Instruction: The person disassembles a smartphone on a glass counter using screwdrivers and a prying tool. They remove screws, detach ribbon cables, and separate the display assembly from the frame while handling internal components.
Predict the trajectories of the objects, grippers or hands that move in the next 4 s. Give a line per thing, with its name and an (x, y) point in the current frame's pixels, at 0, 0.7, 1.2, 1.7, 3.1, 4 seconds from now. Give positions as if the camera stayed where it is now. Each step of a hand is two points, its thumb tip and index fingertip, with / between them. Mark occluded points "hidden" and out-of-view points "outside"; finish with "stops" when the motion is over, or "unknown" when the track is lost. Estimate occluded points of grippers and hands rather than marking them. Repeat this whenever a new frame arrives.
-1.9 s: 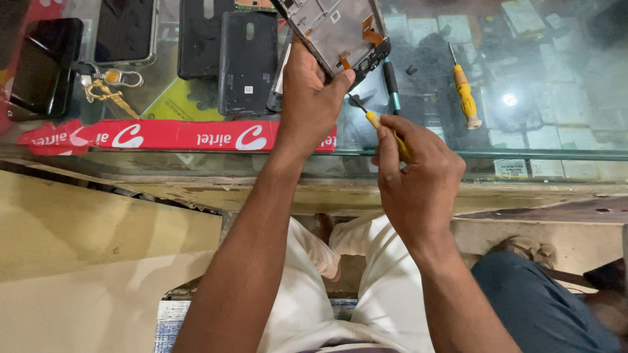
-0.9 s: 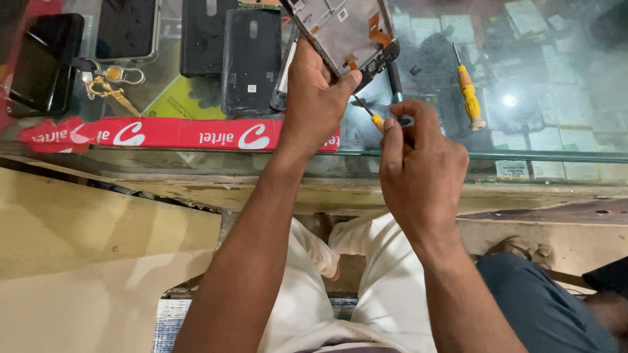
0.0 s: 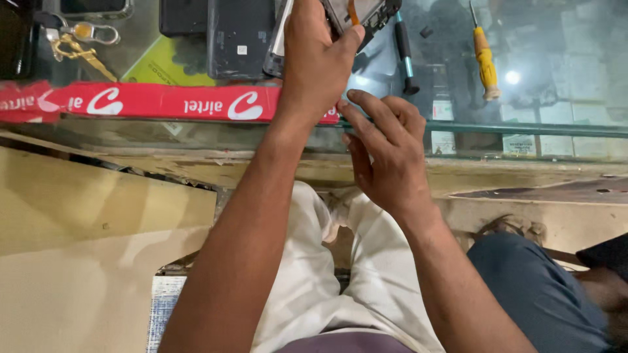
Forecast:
phone frame with orange ribbon cables: (361, 10) (361, 22) (359, 27) (360, 26) outside outside
left hand: (359, 26)/(341, 3) (362, 27)/(350, 18) (361, 30)/(347, 36) (360, 29)/(342, 25) (356, 28)/outside (354, 28)/outside
right hand: (351, 136)/(343, 103) (360, 143)/(349, 110) (359, 146)/(349, 112) (360, 147)/(348, 113) (332, 194)/(335, 189) (343, 192)/(347, 189)

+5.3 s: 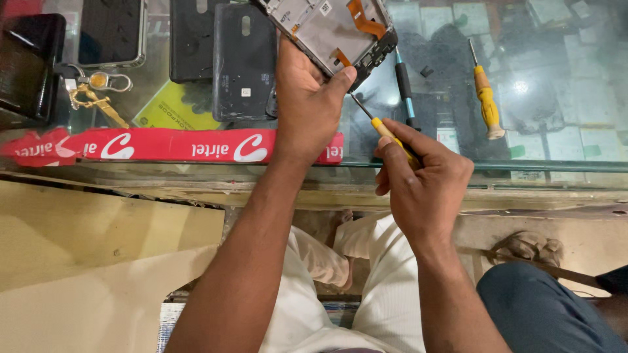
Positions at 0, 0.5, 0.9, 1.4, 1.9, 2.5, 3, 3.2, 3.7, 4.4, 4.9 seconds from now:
phone frame with orange ribbon cables: (332, 26) (331, 27) (333, 26) (322, 19) (318, 14) (324, 17) (332, 9) stops
yellow screwdriver: (385, 133) (385, 133) (381, 137) (432, 76) stops
black and teal screwdriver: (403, 85) (403, 85) (403, 85) (403, 85) (422, 102) (414, 118) (413, 115) (413, 116) (411, 115) (411, 115) (420, 116)
right hand: (388, 137)/(384, 120) (385, 135)/(383, 120) (381, 131)/(384, 123) (425, 80)/(434, 77) (425, 112)/(445, 114) (435, 119)/(439, 118) (433, 117)/(437, 116) (435, 118)/(438, 115) (433, 117)/(436, 115) (433, 117)/(437, 116) (447, 119)/(451, 117)

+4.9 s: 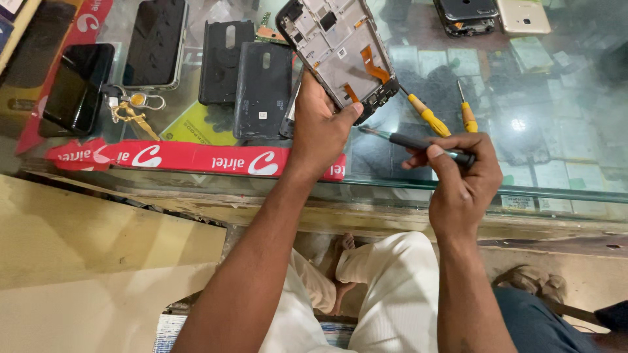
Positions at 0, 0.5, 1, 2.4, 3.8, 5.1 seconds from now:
phone frame with orange ribbon cables: (337, 53) (378, 87) (374, 102) stops
black and teal screwdriver: (415, 143) (448, 137) (444, 137) (408, 162) stops
left hand: (359, 105)/(338, 53) (375, 127)/(376, 80) (352, 122)/(349, 106) (351, 160)/(355, 142) (349, 160)/(354, 143) (351, 158)/(355, 148)
right hand: (437, 146)/(441, 144) (477, 144)/(477, 139) (471, 142)/(471, 139) (411, 161)/(427, 160) stops

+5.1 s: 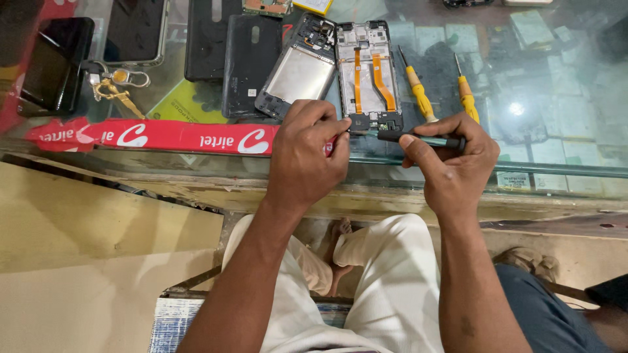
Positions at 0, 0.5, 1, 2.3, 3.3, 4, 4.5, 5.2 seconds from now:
black and teal screwdriver: (404, 138) (411, 122) (389, 121) (387, 122) (387, 115) stops
left hand: (343, 132)/(347, 121) (346, 129)/(347, 123) (349, 130)/(347, 127) (347, 123)/(340, 119) (341, 120)/(345, 113) (337, 122)/(340, 120) (344, 121)/(337, 116) (348, 117)/(337, 112)
right hand: (409, 135)/(424, 135) (418, 124)/(428, 124) (399, 130)/(405, 108) (396, 129)/(402, 111) (400, 123)/(402, 107) (403, 121)/(406, 108) (399, 123)/(401, 108) (399, 121)/(401, 106)

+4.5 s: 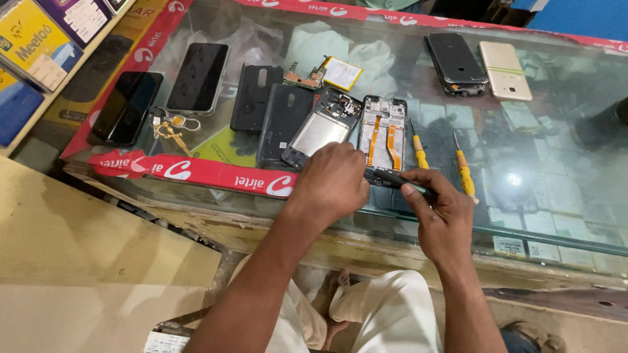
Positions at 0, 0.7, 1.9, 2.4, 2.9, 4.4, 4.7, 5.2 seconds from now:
black and teal screwdriver: (396, 180) (396, 180) (403, 187) (402, 189) (403, 188) (410, 183) (409, 172) (396, 174)
right hand: (406, 187)/(407, 175) (405, 185)/(407, 173) (417, 189)/(416, 184) (416, 190)/(416, 184) (415, 192)/(416, 186) (425, 192)/(426, 185) (421, 182)/(422, 173) (407, 185)/(408, 172)

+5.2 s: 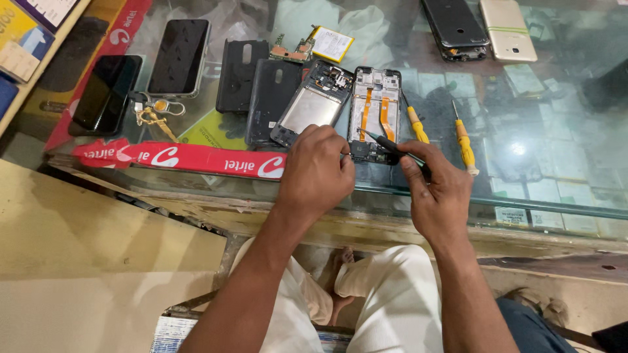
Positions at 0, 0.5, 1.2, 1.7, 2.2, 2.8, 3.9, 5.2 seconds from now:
black and teal screwdriver: (391, 147) (388, 150) (391, 153) (395, 164) stops
left hand: (344, 156)/(343, 154) (352, 153)/(339, 151) (344, 157)/(352, 146) stops
right hand: (403, 158)/(404, 145) (397, 161)/(399, 146) (403, 161)/(406, 147) (411, 171)/(410, 162) stops

